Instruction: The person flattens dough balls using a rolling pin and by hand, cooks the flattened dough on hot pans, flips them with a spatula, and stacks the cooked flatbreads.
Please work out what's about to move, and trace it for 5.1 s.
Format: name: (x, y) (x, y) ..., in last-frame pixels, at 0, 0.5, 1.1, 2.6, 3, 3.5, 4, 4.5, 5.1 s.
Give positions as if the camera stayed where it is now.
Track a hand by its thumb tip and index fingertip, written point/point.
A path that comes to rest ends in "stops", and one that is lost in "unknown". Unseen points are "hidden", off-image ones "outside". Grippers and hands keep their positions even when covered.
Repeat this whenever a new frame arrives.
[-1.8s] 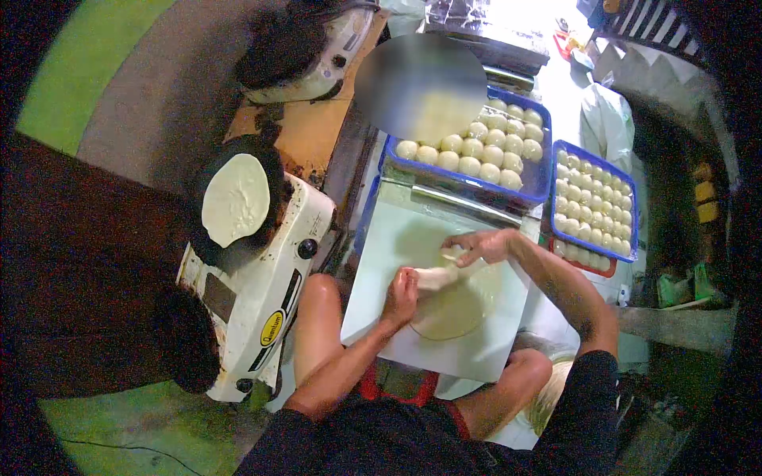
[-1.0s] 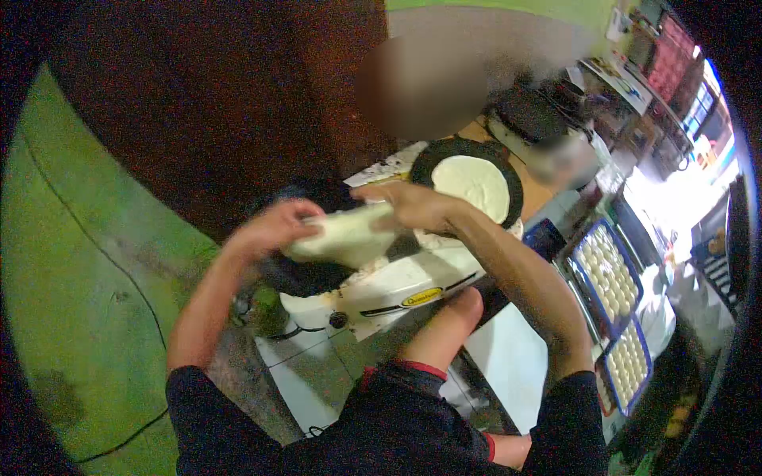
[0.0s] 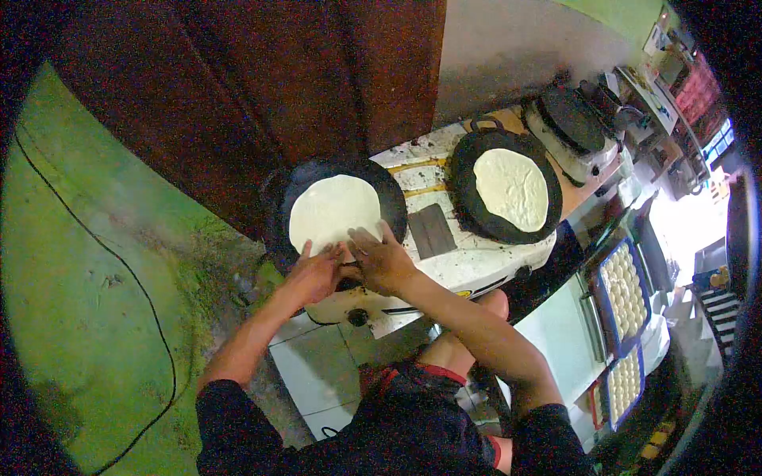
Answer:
piece of dough: (634, 330) (634, 330) (634, 330) (556, 367) stops
steel rolling pin: (592, 328) (592, 328) (592, 328) (592, 328) (591, 328) (566, 351) (559, 357) (557, 362) (553, 357)
clear plastic sheet: hidden hidden (609, 315) (612, 354) (544, 361) stops
left hand: (341, 271)/(343, 256) (521, 323)/(524, 311) (581, 281)/(565, 291) (601, 359)/(605, 354) (505, 386)/(510, 385) (503, 385)/(509, 385) stops
right hand: (346, 275)/(352, 248) (546, 341)/(543, 330) (641, 348)/(641, 346) (565, 369)/(584, 363) (587, 338)/(604, 323) (565, 355)/(581, 342) (566, 355)/(583, 347) (562, 365)/(578, 354) (570, 357)/(585, 350)

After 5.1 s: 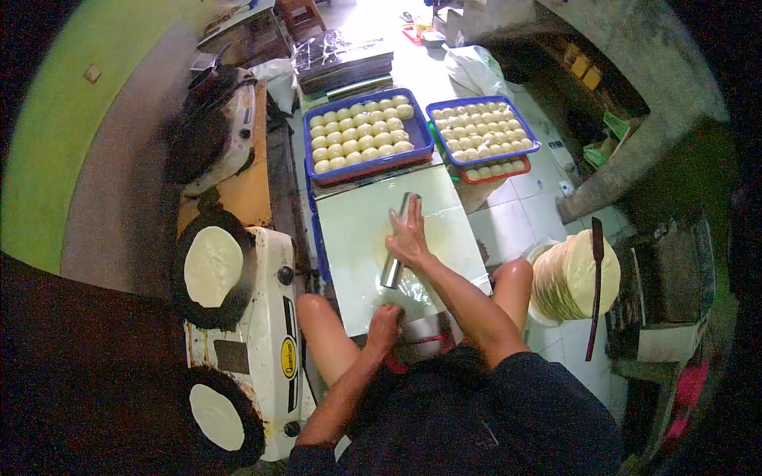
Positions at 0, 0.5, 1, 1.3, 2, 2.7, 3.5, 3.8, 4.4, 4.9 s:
round flatbread: (213, 267) (213, 267) (213, 267) (213, 267) (213, 267) (213, 267) (213, 267) (210, 270) (190, 275) (489, 202)
steel rolling pin: (400, 240) (404, 248) (399, 232) (395, 193) stops
long dark spatula: (596, 286) (596, 286) (596, 286) (596, 286) (598, 270) (261, 287) (251, 291) (285, 253) (233, 264) (534, 256)
left hand: (397, 325)/(400, 315) (395, 324)/(397, 317) (397, 322)/(397, 318) (400, 250)/(385, 226) (428, 260)/(413, 232) (324, 327)/(297, 309) (250, 315)/(254, 312) (214, 272)/(197, 254) (159, 266)/(164, 271) (410, 245)/(411, 243)
right hand: (390, 237)/(391, 213) (386, 271)/(377, 262) (405, 236)/(386, 220) (429, 199)/(430, 173) (596, 315)/(604, 302) (290, 310)/(272, 298) (284, 301)/(267, 296) (316, 270)/(297, 262) (237, 275)/(224, 269) (549, 287)/(547, 268)

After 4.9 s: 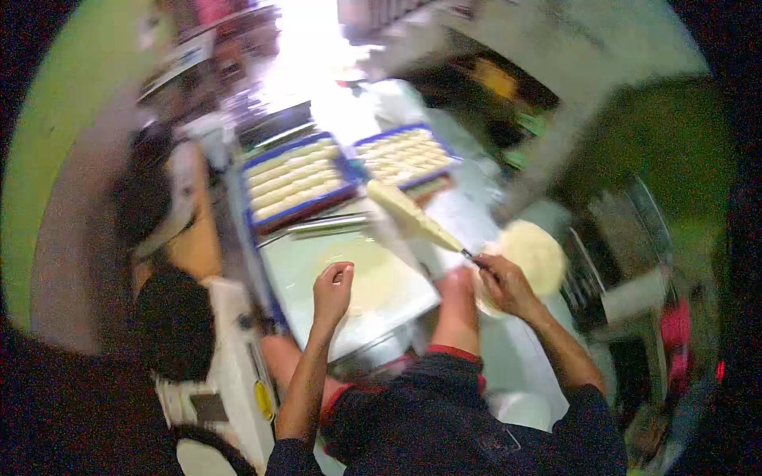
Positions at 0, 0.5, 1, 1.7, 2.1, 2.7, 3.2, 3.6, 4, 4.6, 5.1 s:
round flatbread: (413, 215) (538, 255) (530, 258) stops
piece of dough: (357, 273) (357, 273) (357, 273) (357, 273) (357, 273) (353, 276) (358, 277) (351, 296) (162, 312) (170, 328) (171, 324)
long dark spatula: (467, 253) (578, 290) (553, 265) (530, 249) stops
clear plastic sheet: (348, 283) (348, 283) (348, 283) (351, 283) (327, 220) (302, 200) stops
left hand: (350, 267)/(351, 266) (509, 225)/(511, 240) (507, 253)/(498, 258) (355, 329)/(356, 314) (302, 191)/(297, 180) (314, 266)/(305, 255) (318, 263)/(318, 268) (322, 294)/(334, 301) (135, 307)/(149, 311) (164, 326)/(154, 321) (195, 327)/(184, 316)
right hand: (485, 274)/(479, 258) (589, 300)/(582, 293) (572, 295)/(569, 295) (471, 304)/(471, 295) (382, 251)/(381, 253) (330, 251)/(324, 250) (355, 247)/(338, 247) (342, 273)/(315, 273) (163, 283)/(143, 272) (169, 324)/(160, 312) (213, 297)/(211, 289)

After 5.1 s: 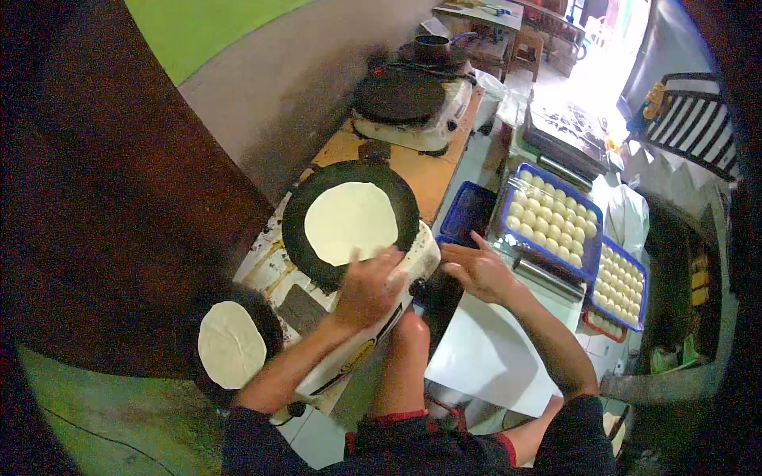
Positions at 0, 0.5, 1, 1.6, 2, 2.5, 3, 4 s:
piece of dough: (591, 230) (591, 230) (581, 228) (545, 320) (511, 342) stops
steel rolling pin: (549, 280) (549, 280) (549, 280) (549, 280) (549, 280) (549, 280) (542, 284) (512, 334)
clear plastic sheet: (548, 246) (541, 253) (524, 240) (537, 253) (551, 273) (544, 314) (504, 338) (507, 336)
left hand: (404, 277)/(398, 252) (487, 253)/(482, 270) (479, 308)/(465, 284) (504, 255)/(499, 252) (547, 273)/(543, 268) (528, 337)/(527, 331) (476, 391)/(485, 386) (468, 393)/(476, 388)
right hand: (447, 270)/(443, 255) (609, 266)/(607, 262) (583, 210)/(580, 222) (554, 327)/(551, 313) (494, 331)/(518, 309) (503, 360)/(508, 339) (535, 290)/(543, 267) (509, 339)/(521, 317)

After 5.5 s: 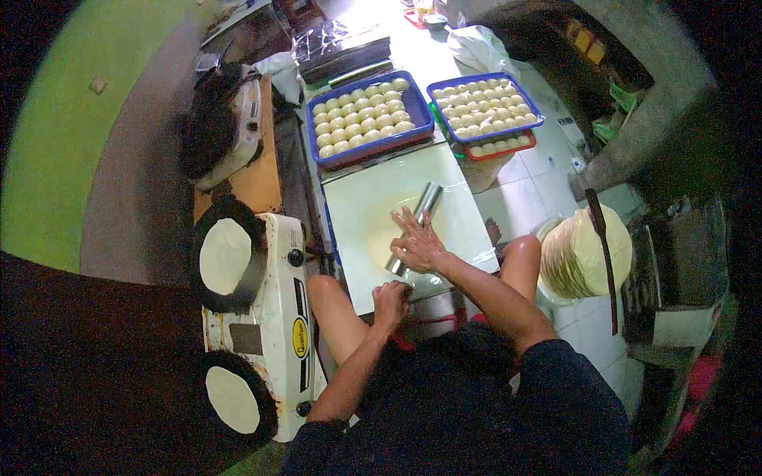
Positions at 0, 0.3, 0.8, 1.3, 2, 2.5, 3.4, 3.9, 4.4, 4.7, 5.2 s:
round flatbread: (232, 400) (232, 400) (232, 400) (232, 400) (232, 400) (222, 412) (224, 403) (607, 213) (602, 249) stops
steel rolling pin: (413, 228) (408, 222) (384, 176) (381, 169) stops
long dark spatula: (607, 258) (607, 258) (607, 258) (608, 257) (270, 401) (212, 414) (237, 396) (618, 263) (631, 292) (631, 273) (621, 254)
left hand: (403, 301)/(408, 291) (406, 294)/(410, 291) (412, 233)/(402, 208) (432, 235)/(418, 209) (313, 374)/(305, 368) (317, 388)/(313, 378) (227, 418)/(219, 414) (501, 251)/(504, 247) (578, 239)/(570, 236) (588, 239)/(578, 240) (533, 233)/(528, 233)
right hand: (400, 252)/(395, 247) (414, 231)/(390, 215) (417, 177)/(413, 152) (611, 299)/(626, 287) (297, 390)/(283, 388) (234, 398)/(226, 398) (270, 384)/(255, 383) (616, 295)/(618, 279) (633, 314)/(633, 307) (638, 301)/(638, 301) (613, 300)/(614, 300)

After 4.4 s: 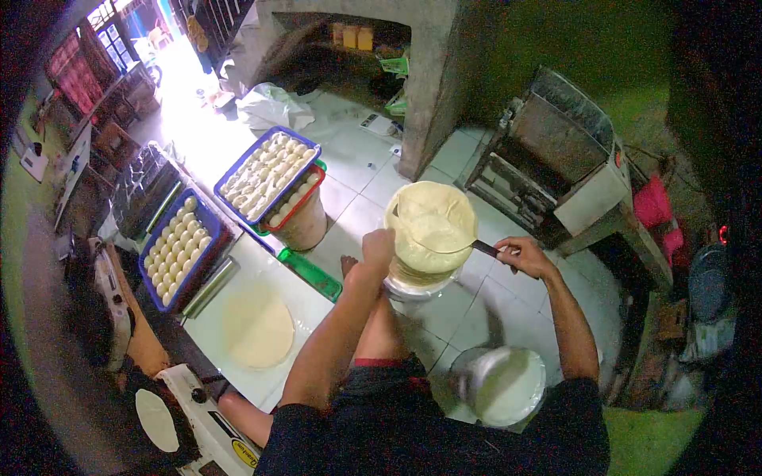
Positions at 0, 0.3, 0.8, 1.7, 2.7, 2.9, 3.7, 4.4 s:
piece of dough: (258, 326) (258, 326) (258, 326) (258, 326) (259, 331) (261, 344) outside outside
long dark spatula: (479, 245) (473, 224) (438, 223) (357, 231) stops
clear plastic sheet: (258, 330) (258, 330) (258, 330) (200, 284) (180, 274) (180, 274) hidden hidden
left hand: (397, 236)/(389, 238) (398, 234)/(391, 241) (344, 266)/(341, 268) (147, 265)/(140, 257) (226, 323)/(234, 328) (241, 350)/(251, 354) outside outside
right hand: (501, 258)/(498, 251) (503, 239)/(505, 237) (468, 263)/(472, 260) (246, 286)/(248, 285) (241, 307)/(235, 306) (247, 337)/(233, 334) outside outside

